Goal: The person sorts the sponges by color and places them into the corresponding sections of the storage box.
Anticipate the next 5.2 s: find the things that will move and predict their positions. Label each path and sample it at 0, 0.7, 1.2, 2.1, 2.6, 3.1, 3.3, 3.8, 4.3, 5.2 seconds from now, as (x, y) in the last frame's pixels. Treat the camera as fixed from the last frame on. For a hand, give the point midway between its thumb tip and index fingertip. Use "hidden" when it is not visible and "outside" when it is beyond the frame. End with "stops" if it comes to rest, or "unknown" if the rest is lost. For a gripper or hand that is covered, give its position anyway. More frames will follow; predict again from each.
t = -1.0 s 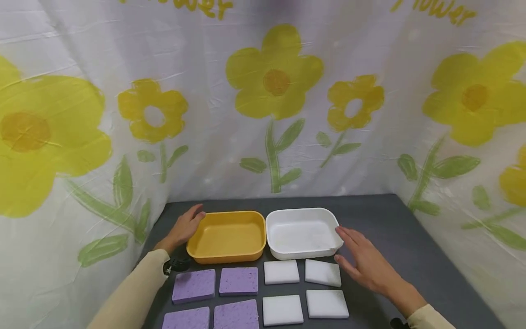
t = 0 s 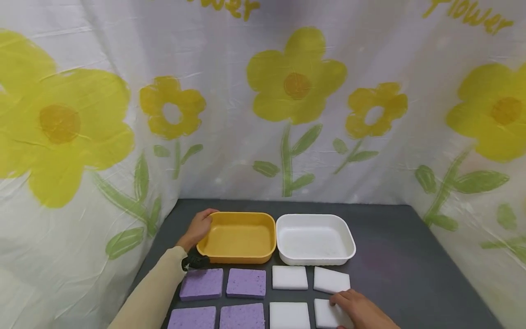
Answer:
white rectangular sponge: (330, 313) (303, 247) (257, 223) (224, 234) (218, 239) stops
right hand: (330, 314) (303, 250) (256, 226) (224, 234) (217, 241) (216, 238) (217, 234) (232, 228) (254, 238) (280, 288)

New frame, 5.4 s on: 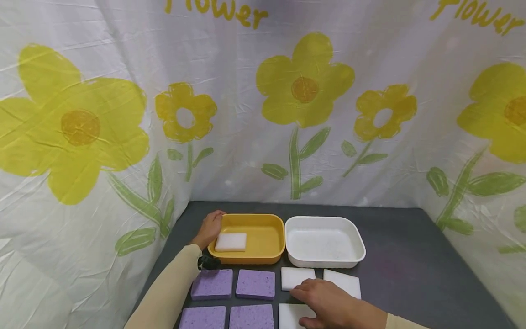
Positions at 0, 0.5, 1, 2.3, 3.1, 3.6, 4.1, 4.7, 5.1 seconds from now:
white rectangular sponge: (293, 317) (295, 317) (297, 310) (280, 231) (259, 221) (248, 226) (239, 232) (230, 237) (228, 238)
right hand: (290, 306) (290, 320) (295, 311) (277, 232) (256, 222) (245, 225) (236, 233) (230, 239) (229, 240)

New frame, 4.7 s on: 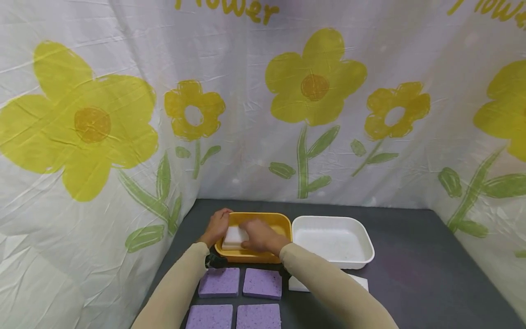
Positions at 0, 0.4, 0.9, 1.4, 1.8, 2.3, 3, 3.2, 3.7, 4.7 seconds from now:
white rectangular sponge: (359, 282) (359, 282) (359, 282) (359, 282) (359, 282) (359, 282) (359, 282) (359, 282) (357, 294) (355, 293)
right hand: (237, 237) (235, 239) (241, 233) (254, 233) (266, 239) (287, 249) (315, 269) (322, 275) (336, 282) (341, 287)

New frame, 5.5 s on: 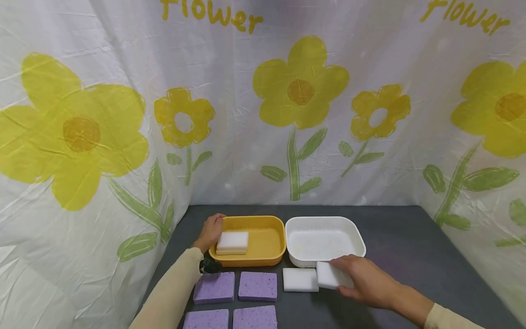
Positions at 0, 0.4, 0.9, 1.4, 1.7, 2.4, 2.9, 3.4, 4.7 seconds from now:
white rectangular sponge: (332, 276) (320, 254) (288, 241) (272, 234) (267, 234) (263, 237) (261, 243) stops
right hand: (328, 274) (316, 253) (286, 240) (270, 235) (265, 234) (261, 238) (260, 243) (257, 244) (277, 242)

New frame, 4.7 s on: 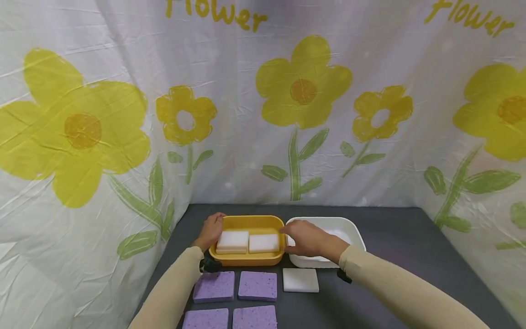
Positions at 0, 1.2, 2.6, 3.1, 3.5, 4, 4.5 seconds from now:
white rectangular sponge: (301, 280) (301, 280) (296, 280) (294, 275) (295, 279) (299, 280) (296, 258)
right hand: (278, 242) (295, 280) (294, 282) (293, 281) (293, 282) (296, 281) (292, 258)

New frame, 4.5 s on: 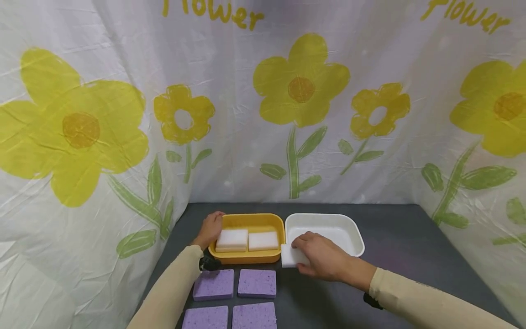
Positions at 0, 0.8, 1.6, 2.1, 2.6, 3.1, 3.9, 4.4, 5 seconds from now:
white rectangular sponge: (294, 256) (270, 233) (261, 238) (260, 238) (264, 238) stops
left hand: (219, 216) (219, 215) (219, 215) (220, 215) (218, 211) (204, 199) (221, 203) (251, 220) (261, 235)
right hand: (291, 256) (265, 233) (255, 238) (254, 238) (277, 219) (314, 208) (342, 213) (339, 217) (341, 220)

